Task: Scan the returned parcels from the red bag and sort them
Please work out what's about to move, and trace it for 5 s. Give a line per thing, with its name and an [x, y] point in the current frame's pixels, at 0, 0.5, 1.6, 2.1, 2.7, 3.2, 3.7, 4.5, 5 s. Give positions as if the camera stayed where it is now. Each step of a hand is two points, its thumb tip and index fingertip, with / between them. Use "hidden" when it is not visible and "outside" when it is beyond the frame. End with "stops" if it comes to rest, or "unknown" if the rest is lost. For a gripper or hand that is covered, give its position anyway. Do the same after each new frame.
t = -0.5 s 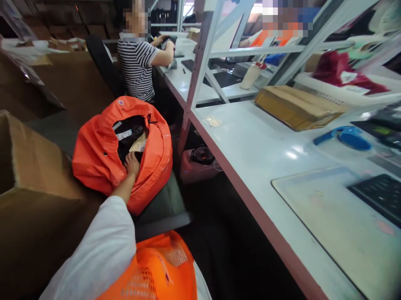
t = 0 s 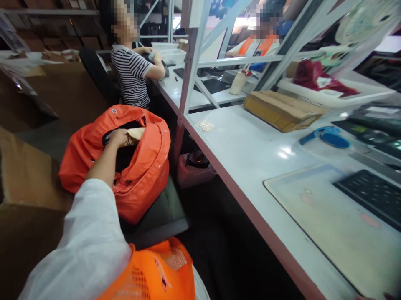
yellow Sbeauty padded mailer: [135, 134] [264, 60] [355, 254] [352, 256] [353, 259] [350, 259] [348, 257] [367, 261] outside
left hand: [132, 131]/[128, 133] [182, 115]/[185, 90] outside outside outside outside outside [320, 262]/[392, 278] [369, 239]/[344, 218]

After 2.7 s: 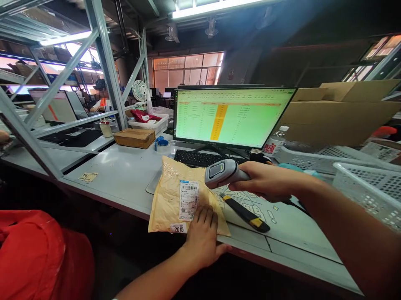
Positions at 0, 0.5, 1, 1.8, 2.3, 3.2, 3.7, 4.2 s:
gray barcode scanner: [227, 174] [267, 190] [272, 197] [281, 208] stops
black and yellow utility knife: [245, 212] [245, 212] [245, 212] [236, 206] [254, 192] [244, 198] [261, 216] [261, 216]
yellow Sbeauty padded mailer: [185, 198] [185, 199] [184, 199] [181, 197] [195, 213] [193, 223] [191, 229] [197, 228]
left hand: [234, 248]/[216, 213] [234, 247]/[216, 213] [233, 247]/[216, 213] [178, 214]/[190, 196] [166, 192]/[165, 186] [161, 178]/[165, 184] [183, 191]/[184, 190] [182, 174]/[180, 179]
right hand: [227, 190]/[230, 190] [266, 200]/[273, 198] [233, 173]/[237, 170] [232, 208]/[229, 197] [245, 186]/[232, 169] [244, 199]/[241, 190] [177, 209]/[179, 197] [179, 204]/[180, 204]

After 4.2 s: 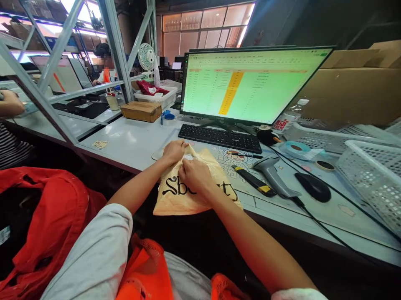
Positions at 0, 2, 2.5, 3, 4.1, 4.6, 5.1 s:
gray barcode scanner: [274, 177] [274, 177] [274, 177] [273, 169] [285, 173] stops
white and yellow soft packet: hidden [174, 154] [190, 163] [202, 169] [199, 173] [200, 174] [205, 176]
left hand: [186, 143]/[185, 148] [169, 146]/[164, 141] [178, 153]/[178, 151] [185, 158]/[186, 156] [186, 143]/[183, 147] [201, 138]/[199, 128] [212, 191]/[214, 171]

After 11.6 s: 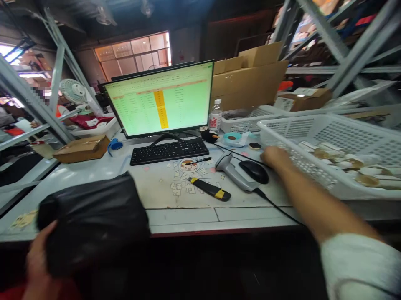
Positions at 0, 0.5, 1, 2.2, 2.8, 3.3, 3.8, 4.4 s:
gray barcode scanner: [235, 172] [235, 172] [229, 166] [205, 162] [210, 152] [219, 164] [229, 178] [229, 178]
black and yellow utility knife: [210, 188] [210, 188] [210, 188] [210, 188] [210, 188] [210, 188] [206, 188] [156, 198]
black plastic parcel: hidden [112, 193] [150, 202] [149, 204] [159, 196] [159, 196] [151, 184] [131, 191]

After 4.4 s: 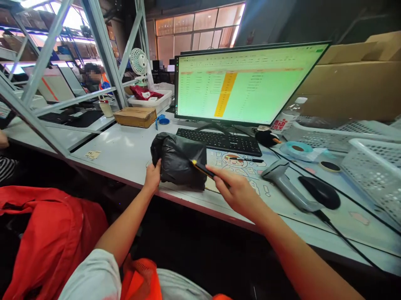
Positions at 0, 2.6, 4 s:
gray barcode scanner: [288, 185] [288, 185] [271, 161]
black and yellow utility knife: [209, 172] [256, 193] [256, 193]
left hand: [163, 157]/[167, 162] [175, 159]/[174, 156] [174, 158]/[175, 157]

